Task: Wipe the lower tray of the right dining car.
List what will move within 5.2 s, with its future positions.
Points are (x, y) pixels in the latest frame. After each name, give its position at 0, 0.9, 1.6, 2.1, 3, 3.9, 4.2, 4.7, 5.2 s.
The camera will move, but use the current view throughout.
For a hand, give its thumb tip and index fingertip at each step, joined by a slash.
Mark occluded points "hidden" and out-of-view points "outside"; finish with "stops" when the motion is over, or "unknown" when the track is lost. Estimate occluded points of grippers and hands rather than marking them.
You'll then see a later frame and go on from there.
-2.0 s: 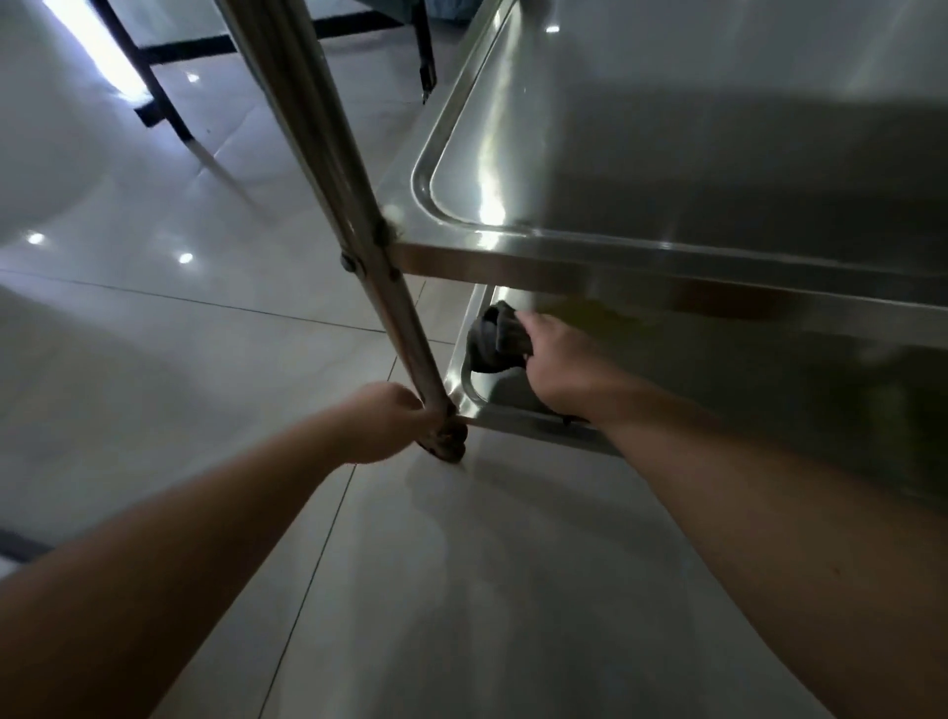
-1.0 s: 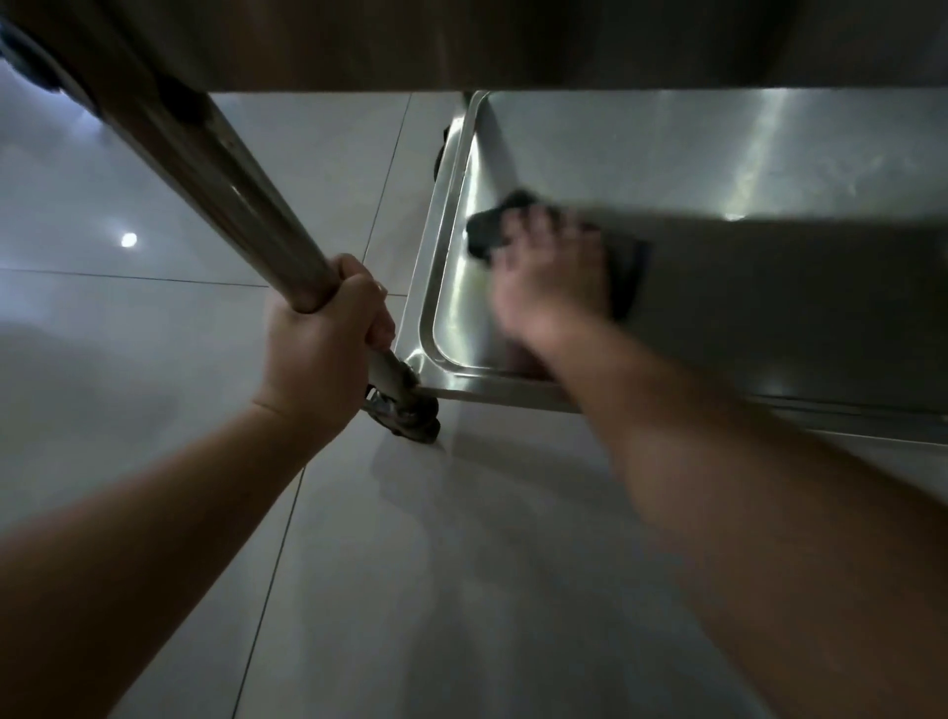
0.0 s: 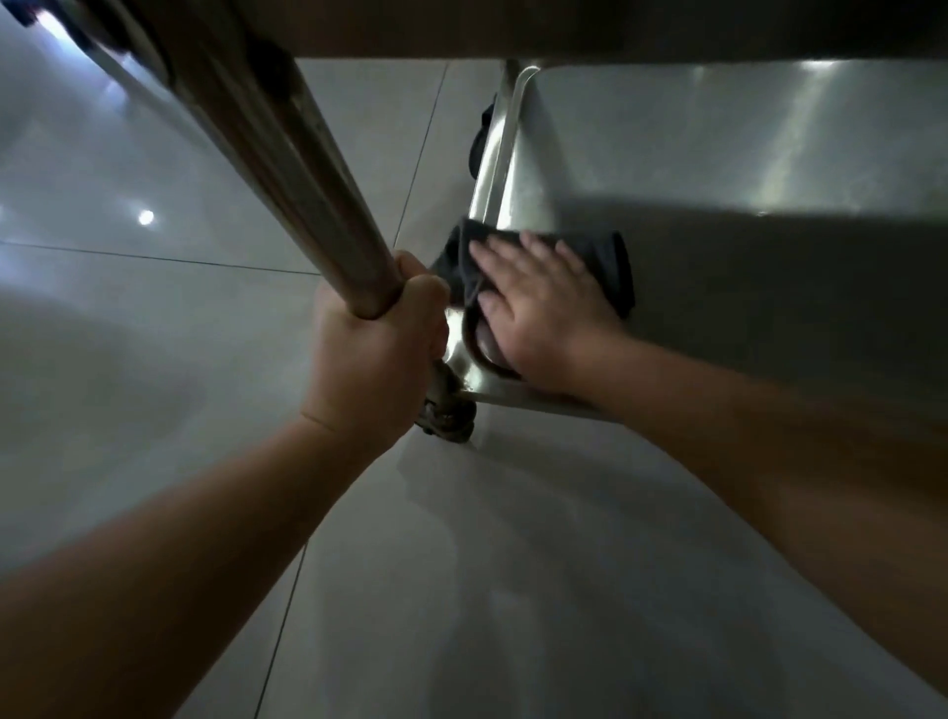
dark gray cloth: (533, 270) (592, 339) (635, 354) outside outside outside outside (853, 262) outside
left hand: (436, 297)/(428, 319) (427, 294)/(422, 312) (435, 292)/(438, 306) (636, 429)/(640, 439) (754, 337)/(705, 278) (759, 345)/(705, 275) (755, 342)/(702, 270) stops
right hand: (483, 284)/(477, 239) (548, 381)/(531, 322) (588, 391)/(570, 327) (929, 437)/(897, 361) outside outside outside (810, 291)/(777, 239) outside

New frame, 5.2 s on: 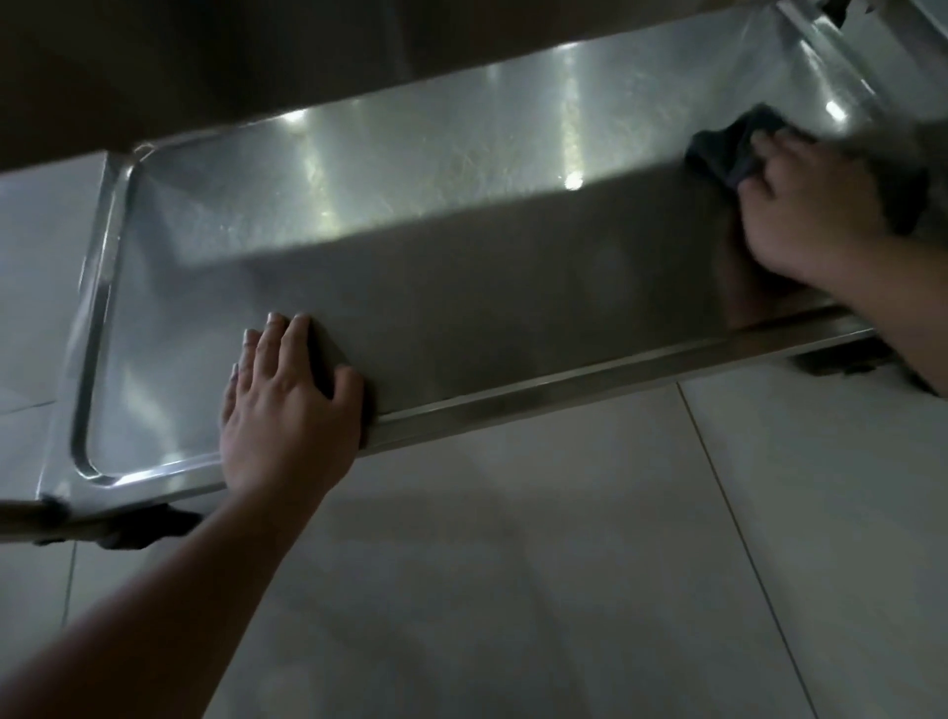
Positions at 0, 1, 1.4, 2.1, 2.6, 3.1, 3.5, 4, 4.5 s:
dark gray cloth: (800, 175) (578, 365) (600, 185) (457, 175) (372, 374) (762, 281) (883, 229) (538, 394) (516, 608)
left hand: (344, 365)/(292, 311) (333, 359)/(295, 307) (173, 409)/(125, 365) (173, 409)/(129, 362) (173, 409)/(130, 363) (177, 409)/(150, 364) (346, 409)/(325, 348) (352, 402)/(327, 346) (341, 597)/(324, 511)
right hand: (745, 177)/(759, 145) (532, 407)/(514, 356) (578, 181)/(588, 163) (403, 188)/(421, 151) (346, 430)/(321, 386) (719, 316)/(708, 262) (830, 248)/(907, 195) (540, 424)/(488, 380) (510, 664)/(467, 602)

